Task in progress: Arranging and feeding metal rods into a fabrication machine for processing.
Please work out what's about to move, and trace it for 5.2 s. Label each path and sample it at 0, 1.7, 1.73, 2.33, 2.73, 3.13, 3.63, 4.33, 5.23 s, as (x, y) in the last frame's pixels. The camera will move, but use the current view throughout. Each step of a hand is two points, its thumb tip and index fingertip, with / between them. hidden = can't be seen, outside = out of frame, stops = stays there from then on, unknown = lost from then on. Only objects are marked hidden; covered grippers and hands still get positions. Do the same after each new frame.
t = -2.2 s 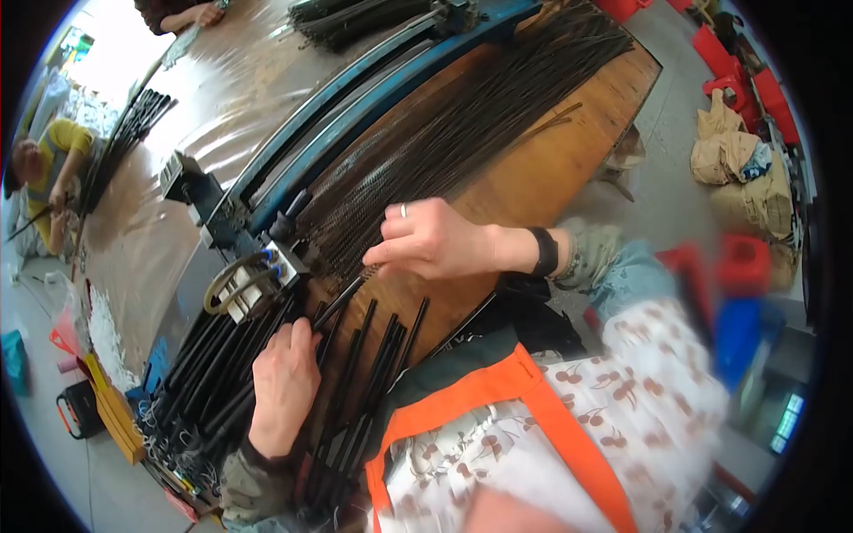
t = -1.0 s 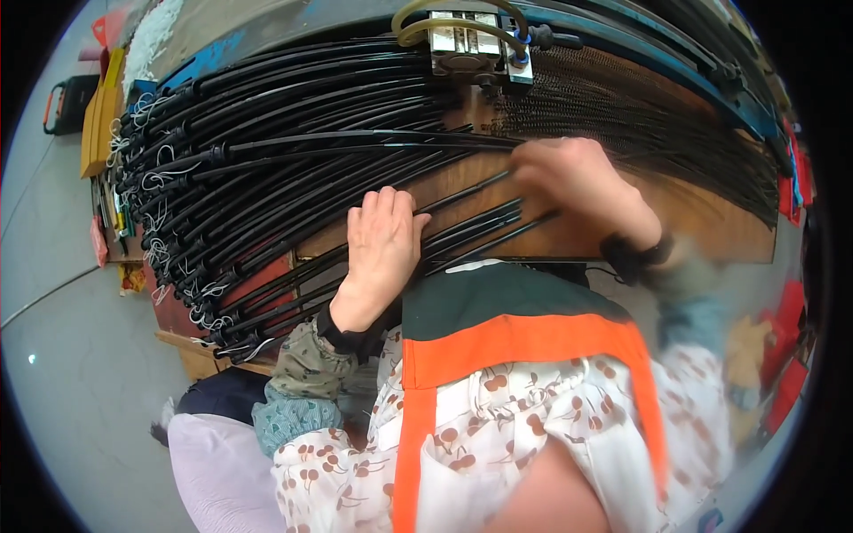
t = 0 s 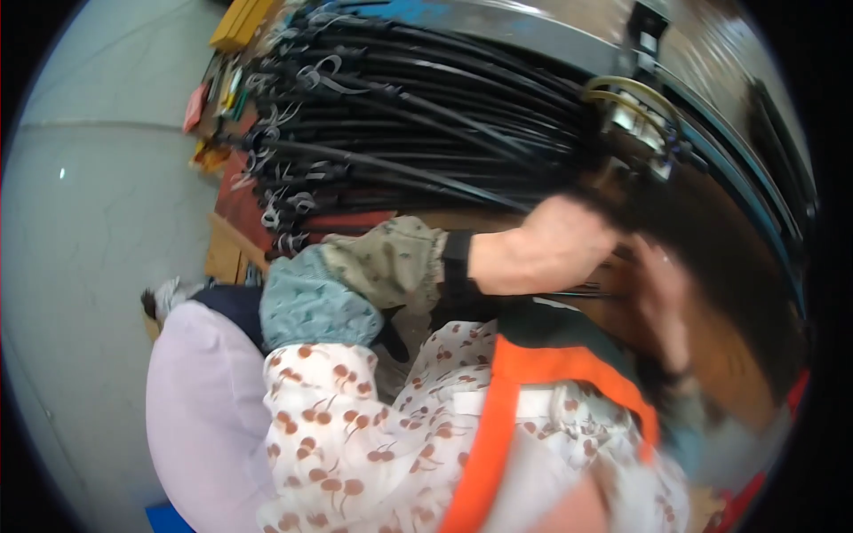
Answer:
black rod with collar: (420, 173) outside outside (334, 11) (381, 5) (461, 9) (468, 13) (513, 22) hidden
long thin coil spring: hidden (725, 72) (717, 54) outside (649, 48) (719, 137) (709, 125) hidden hidden
left hand: (580, 259)/(581, 246) outside outside (344, 6)/outside (425, 6)/outside (580, 44)/(558, 40) (583, 46)/(569, 44) (560, 34)/(548, 32) (506, 119)/(507, 105)
right hand: (644, 271)/(636, 235) (740, 198)/(747, 183) (738, 188)/(741, 174) (580, 27)/(590, 27) (752, 153)/(753, 152) (782, 213)/(783, 216) (775, 219)/(779, 204) (664, 181)/(674, 166) (640, 229)/(640, 218)

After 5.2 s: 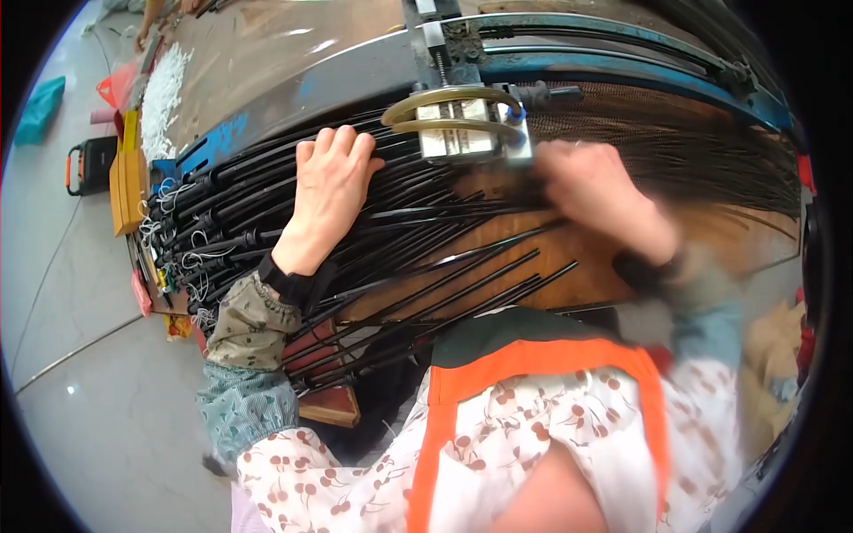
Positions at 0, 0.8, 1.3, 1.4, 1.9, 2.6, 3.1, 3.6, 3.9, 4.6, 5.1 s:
black rod with collar: (327, 163) (371, 188) (426, 185) (436, 153) (472, 22) (342, 80) (370, 80) (153, 82) (157, 184) (268, 94) (267, 97)
long thin coil spring: hidden (631, 168) (651, 174) (666, 158) (735, 156) (679, 136) (677, 121) outside outside (579, 19) (580, 33)
left hand: (376, 163)/(367, 152) (383, 200)/(396, 178) (413, 201)/(444, 162) (404, 171)/(440, 136) (487, 29)/(529, 9) (363, 81)/(399, 46) (368, 79)/(396, 46) (161, 69)/(156, 58) (162, 171)/(156, 160) (316, 70)/(316, 61) (384, 50)/(369, 56)
right hand: (561, 178)/(555, 169) (523, 178)/(524, 172) (548, 174)/(555, 150) (576, 158)/(592, 125) (663, 87)/(675, 64) (578, 81)/(585, 86) (592, 85)/(609, 53) outside (385, 8)/(388, 2) (698, 50)/(693, 45) (689, 57)/(690, 54)

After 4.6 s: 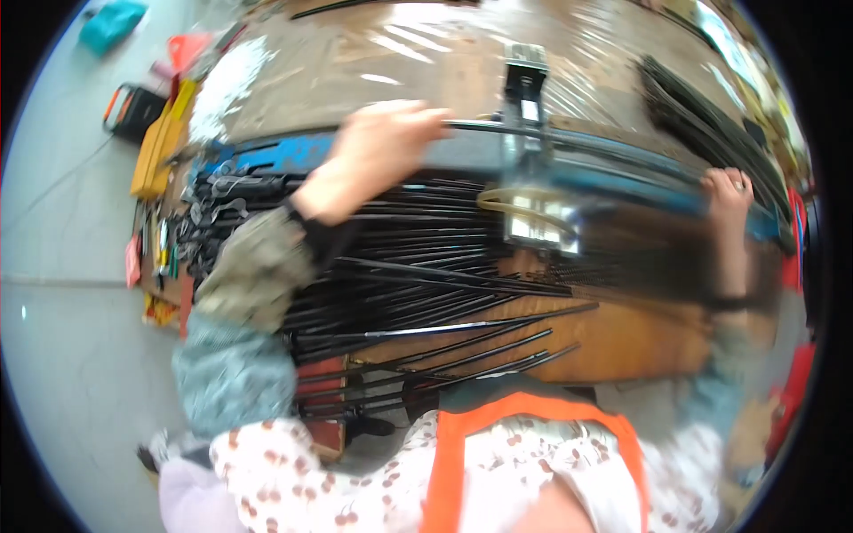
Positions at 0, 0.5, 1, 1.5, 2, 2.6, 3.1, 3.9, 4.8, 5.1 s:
black rod with collar: (373, 127) (364, 128) (378, 132) (395, 127) (387, 94) (388, 63) stops
black rod with collar: hidden hidden hidden hidden hidden (388, 208) (461, 252) (502, 257) (570, 143) (550, 143)
long thin coil spring: hidden hidden hidden hidden hidden hidden (664, 292) (674, 296) (711, 266) (716, 272)
left hand: (427, 126)/(428, 117) (481, 130)/(466, 129) (474, 129)/(458, 129) (458, 123)/(449, 124) (412, 134)/(411, 120) (440, 224)/(439, 217) (463, 264)/(482, 252) (527, 272)/(528, 263) (582, 153)/(605, 146) (563, 151)/(590, 143)
right hand: (712, 180)/(709, 175) (703, 184)/(704, 181) (641, 227)/(645, 213) (584, 223)/(590, 206) (596, 266)/(608, 254) (569, 268)/(573, 266) (568, 280)/(570, 264) (601, 280)/(610, 254) (669, 202)/(685, 183) (649, 201)/(663, 182)

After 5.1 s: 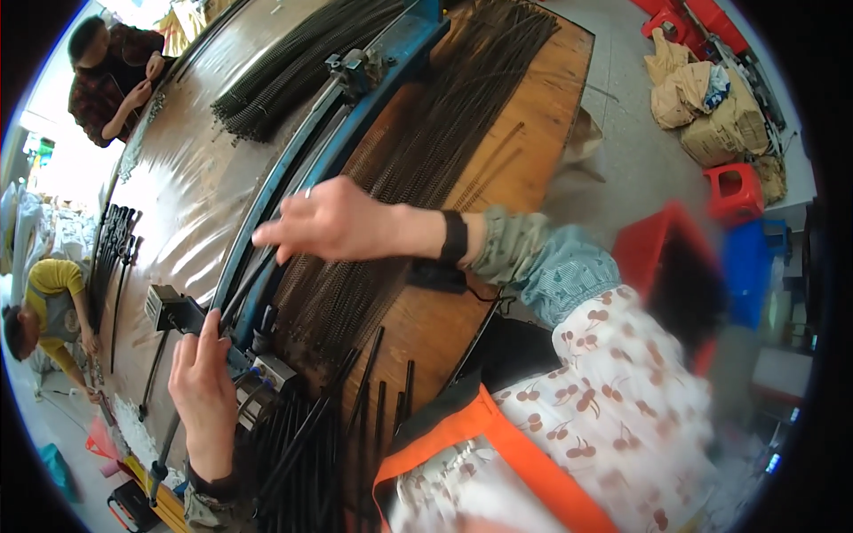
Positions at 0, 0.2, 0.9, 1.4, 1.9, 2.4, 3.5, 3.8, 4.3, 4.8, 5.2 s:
black rod with collar: (197, 366) (198, 356) (168, 498) (189, 486) (191, 402) (197, 405) (198, 361) (177, 363) (169, 360) stops
black rod with collar: hidden hidden hidden hidden hidden hidden hidden hidden (264, 446) (291, 438) (296, 430)
long thin coil spring: (426, 140) (439, 128) (115, 295) (181, 340) (259, 232) (256, 229) hidden hidden hidden hidden hidden
long thin coil spring: hidden hidden hidden hidden hidden hidden hidden hidden hidden (377, 270) (412, 216)
left hand: (211, 344)/(208, 313) (210, 344)/(207, 315) (158, 500)/(146, 493) (180, 478)/(169, 473) (201, 361)/(200, 366) (206, 360)/(199, 370) (194, 355)/(191, 356) (173, 388)/(164, 378) (279, 421)/(272, 418) (305, 424)/(292, 403) (316, 415)/(307, 397)
right hand: (286, 244)/(262, 231) (280, 250)/(251, 229) (184, 353)/(181, 346) (236, 215)/(234, 215) (338, 95)/(341, 88) (333, 108)/(320, 103) (310, 285)/(299, 279) (360, 275)/(344, 279) (334, 321)/(326, 315) (344, 358)/(332, 350) (352, 348)/(323, 352)

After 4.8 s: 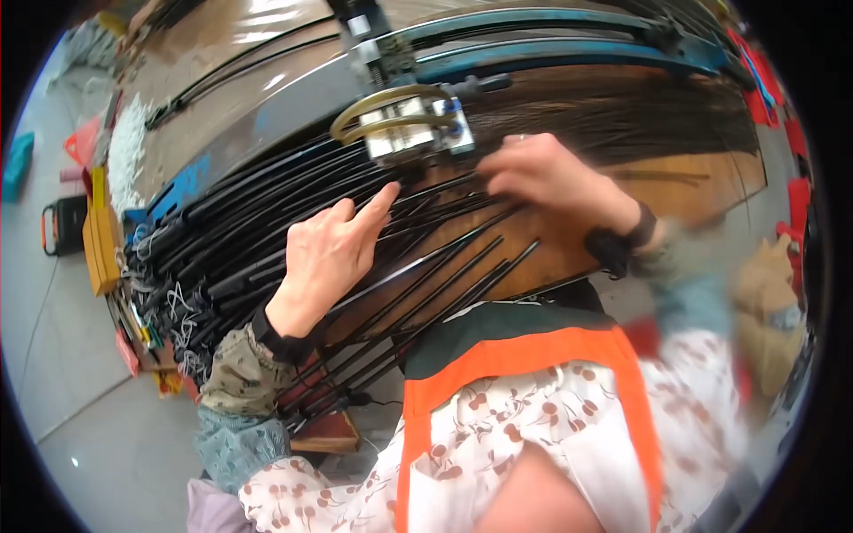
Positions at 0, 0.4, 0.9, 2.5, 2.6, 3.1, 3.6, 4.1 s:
black rod with collar: (353, 223) (364, 219) (363, 167) (178, 115) (174, 98) (120, 199) (156, 195) (228, 132)
long thin coil spring: (606, 149) (646, 145) (663, 122) (549, 17) (544, 14) outside (338, 12) (513, 23)
left hand: (382, 218)/(397, 184) (413, 216)/(427, 190) (464, 151)/(480, 133) (231, 66)/(254, 13) (185, 70)/(195, 18) (112, 198)/(100, 162) (154, 188)/(143, 157) (329, 71)/(312, 77)
right hand: (494, 187)/(485, 171) (511, 184)/(493, 163) (552, 148)/(546, 108) (545, 46)/(546, 20) (559, 42)/(557, 23) (320, 33)/(320, 26) (442, 6)/(434, 2) (627, 24)/(628, 21)

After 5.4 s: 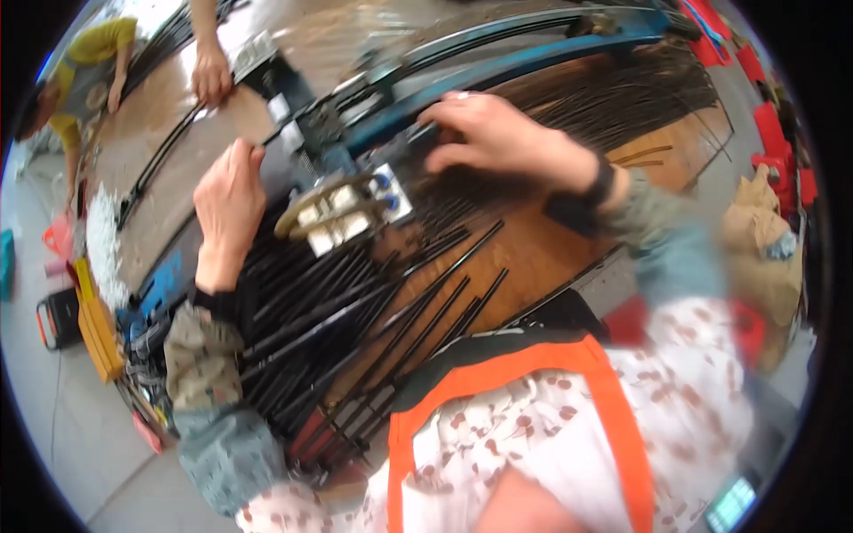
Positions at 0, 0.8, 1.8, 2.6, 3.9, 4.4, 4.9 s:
black rod with collar: (227, 183) (186, 175) (186, 175) hidden hidden hidden hidden
black rod with collar: hidden (256, 281) (344, 123) (303, 147) (427, 182) (432, 189) (314, 151)
long thin coil spring: hidden hidden (619, 77) (596, 81) (641, 174) (643, 180) (626, 94)
left hand: (259, 152)/(248, 159) (289, 269)/(290, 254) (372, 121)/(409, 84) (348, 136)/(374, 101) (451, 213)/(482, 191) (460, 221)/(482, 197) (329, 151)/(357, 111)
right hand: (438, 159)/(433, 130) (461, 225)/(462, 218) (536, 78)/(531, 48) (536, 80)/(536, 75) (637, 41)/(638, 23) (665, 39)/(675, 35) (591, 100)/(591, 96)

